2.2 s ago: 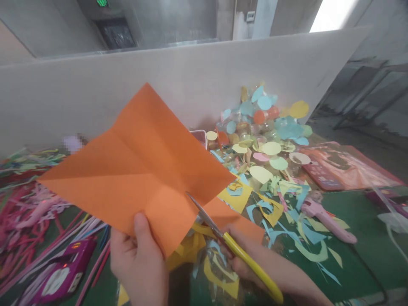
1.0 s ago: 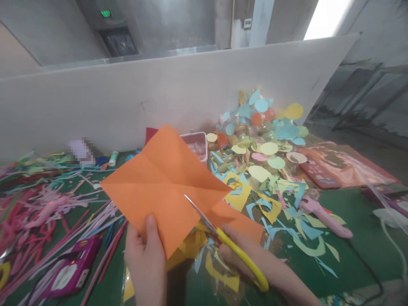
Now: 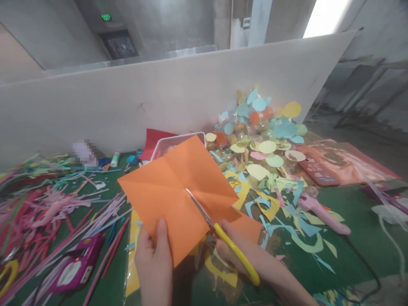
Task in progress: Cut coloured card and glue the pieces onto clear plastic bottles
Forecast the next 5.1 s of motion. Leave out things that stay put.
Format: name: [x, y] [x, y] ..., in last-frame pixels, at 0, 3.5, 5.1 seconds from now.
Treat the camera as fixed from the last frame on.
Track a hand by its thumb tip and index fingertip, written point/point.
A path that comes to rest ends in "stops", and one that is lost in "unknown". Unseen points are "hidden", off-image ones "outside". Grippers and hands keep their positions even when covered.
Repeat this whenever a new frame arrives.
yellow and red handled scissors: [217, 229] [209, 220] [237, 222]
large orange card sheet: [178, 196] [179, 222] [176, 228]
left hand: [162, 219]/[158, 213] [167, 239]/[164, 236] [164, 237]/[164, 233]
right hand: [212, 240]/[215, 243] [197, 221]/[201, 230] [227, 231]/[225, 221]

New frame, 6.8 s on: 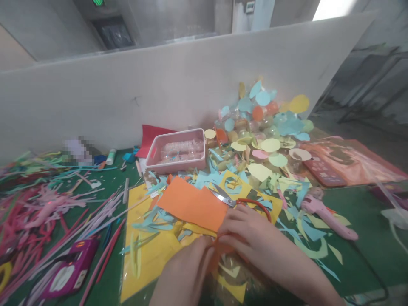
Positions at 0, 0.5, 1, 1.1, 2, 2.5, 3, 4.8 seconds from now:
yellow and red handled scissors: [235, 203] [234, 206] [234, 206] [235, 205] [247, 246] [241, 249] [237, 246] hidden
large orange card sheet: [214, 251] [178, 217] [175, 212] [175, 212] [177, 196] [192, 195] [194, 195] [201, 229]
left hand: [206, 249]/[214, 256] [163, 232]/[159, 234] [163, 231]/[162, 237] [163, 230]/[163, 237] [172, 220]/[171, 228] [185, 221]/[183, 230] [188, 222]/[184, 229] [209, 246]/[188, 222]
right hand: [220, 237]/[217, 249] [239, 215]/[242, 209] [238, 218]/[242, 208] [238, 217]/[242, 208] [249, 286]/[247, 259] [244, 287]/[244, 265] [237, 281]/[243, 259] unknown

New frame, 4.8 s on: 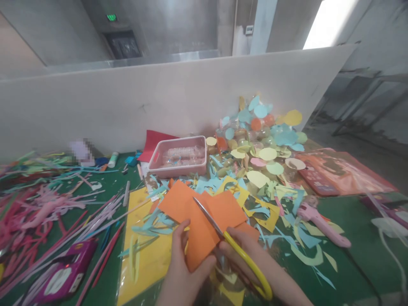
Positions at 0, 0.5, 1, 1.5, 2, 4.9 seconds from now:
yellow and red handled scissors: hidden [256, 230] [268, 222] [269, 220] [264, 225] hidden
large orange card sheet: [203, 231] [202, 226] [216, 208] [226, 208] [119, 222] [145, 219]
orange card half sheet: [178, 202] [178, 202] [178, 202] [178, 202] [178, 202] [217, 227]
left hand: [210, 247]/[189, 224] [197, 226]/[192, 224] [223, 213]/[219, 208] [222, 209]/[217, 202] [125, 223]/[106, 226] [202, 241]/[212, 250]

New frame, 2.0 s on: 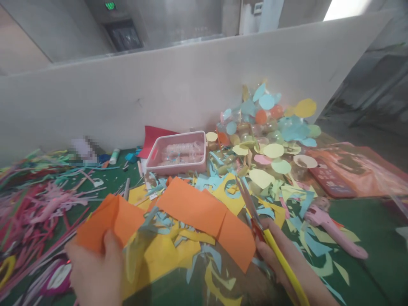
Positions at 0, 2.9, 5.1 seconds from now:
yellow and red handled scissors: [265, 234] hidden [266, 286]
large orange card sheet: [110, 224] [140, 220] [140, 220]
orange card half sheet: [191, 207] [214, 230] hidden
left hand: [117, 226]/[99, 227] [196, 247]/[207, 256] unknown

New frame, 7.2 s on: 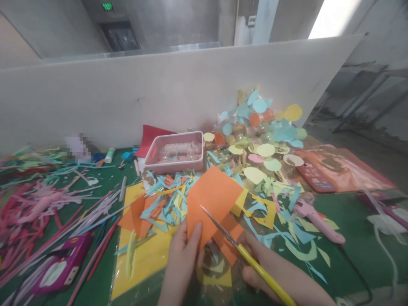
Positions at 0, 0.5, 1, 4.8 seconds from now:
yellow and red handled scissors: [240, 248] [235, 245] [230, 242] [265, 228]
orange card half sheet: [212, 201] [215, 209] [218, 210] [127, 221]
orange card strip: [229, 238] [229, 238] [229, 238] [214, 217]
left hand: [205, 221]/[202, 220] [208, 227]/[204, 227] [210, 229]/[209, 237] [222, 239]/[224, 230]
right hand: [237, 271]/[234, 258] [232, 265]/[221, 247] [225, 263]/[213, 242] [253, 234]/[263, 246]

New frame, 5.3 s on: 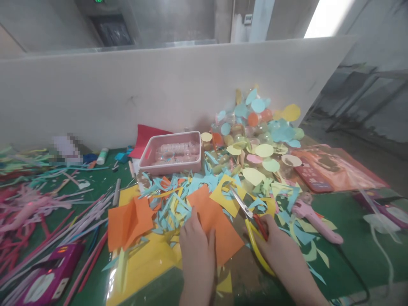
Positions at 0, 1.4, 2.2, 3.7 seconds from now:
orange card strip: [215, 224] [197, 227] [193, 255] [222, 260]
right hand: [251, 228]/[257, 229] [220, 248]/[207, 231] [228, 282]/[224, 288] [248, 296]/[242, 267]

